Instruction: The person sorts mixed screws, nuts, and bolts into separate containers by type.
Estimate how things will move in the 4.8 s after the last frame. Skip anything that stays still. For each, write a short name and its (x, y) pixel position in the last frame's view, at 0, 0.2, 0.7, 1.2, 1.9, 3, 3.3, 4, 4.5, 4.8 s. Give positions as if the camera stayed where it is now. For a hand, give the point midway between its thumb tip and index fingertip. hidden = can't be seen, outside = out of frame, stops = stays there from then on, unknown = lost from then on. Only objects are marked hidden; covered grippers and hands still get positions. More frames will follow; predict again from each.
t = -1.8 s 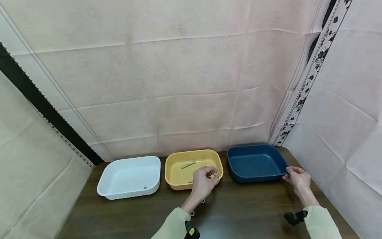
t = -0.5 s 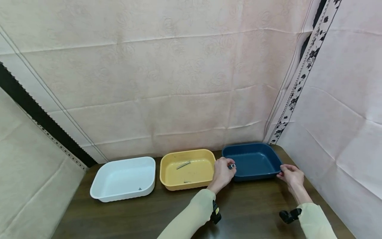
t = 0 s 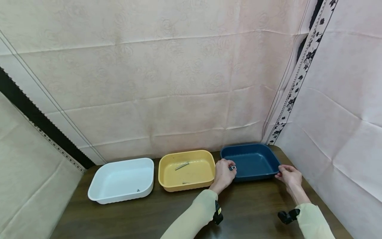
silver hex nut: (233, 167) (234, 167) (233, 169) (235, 160) stops
left hand: (235, 167) (235, 168) (235, 166) (231, 166) (214, 178) (196, 191) (191, 197) (186, 207) (183, 212) (184, 214)

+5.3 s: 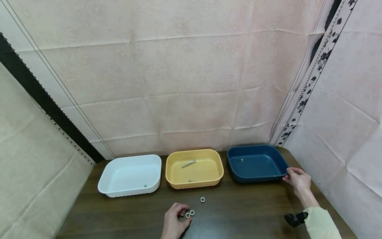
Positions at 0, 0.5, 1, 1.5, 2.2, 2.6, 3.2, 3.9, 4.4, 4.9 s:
silver hex nut: (187, 215) (187, 215) (186, 214) (187, 209) (198, 197) (209, 189) (229, 178) (238, 171) (242, 170) (242, 170)
left hand: (189, 213) (190, 215) (189, 214) (188, 209) (200, 197) (211, 189) (231, 178) (240, 171) (244, 169) (245, 169)

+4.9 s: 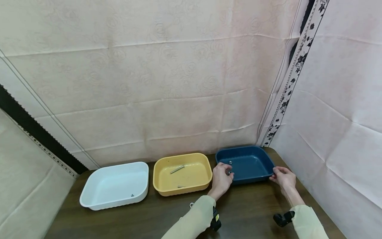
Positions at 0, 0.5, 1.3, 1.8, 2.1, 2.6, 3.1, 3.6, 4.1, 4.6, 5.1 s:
silver hex nut: (182, 219) (182, 219) (182, 219) (182, 219) (182, 219) (182, 219) (182, 219) (182, 219) (182, 220) (182, 220) (189, 205)
left hand: (233, 171) (227, 171) (208, 182) (192, 196) (187, 202) (180, 210) (181, 214) (183, 218) (184, 220) (183, 220) (190, 205)

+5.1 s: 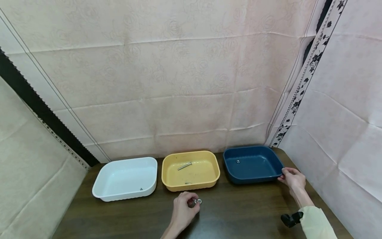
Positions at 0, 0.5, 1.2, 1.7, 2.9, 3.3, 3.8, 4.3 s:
silver hex nut: (196, 201) (209, 188) (225, 176) (231, 173) hidden (245, 168) stops
left hand: (197, 201) (210, 188) (227, 176) (233, 173) (239, 167) (233, 168) (226, 171) (220, 177)

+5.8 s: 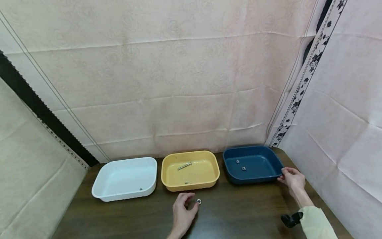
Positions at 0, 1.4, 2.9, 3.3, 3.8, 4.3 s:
silver hex nut: (199, 201) (198, 201) (209, 194) (218, 185) (231, 173) (236, 169)
left hand: (195, 199) (199, 201) (210, 195) (219, 186) (232, 172) (238, 169)

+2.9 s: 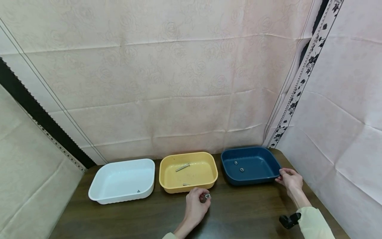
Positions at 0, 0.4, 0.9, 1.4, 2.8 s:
silver hex nut: (208, 196) (216, 186) (229, 174) (235, 170) (252, 159)
left hand: (208, 196) (217, 187) (231, 173) (236, 170) (215, 175)

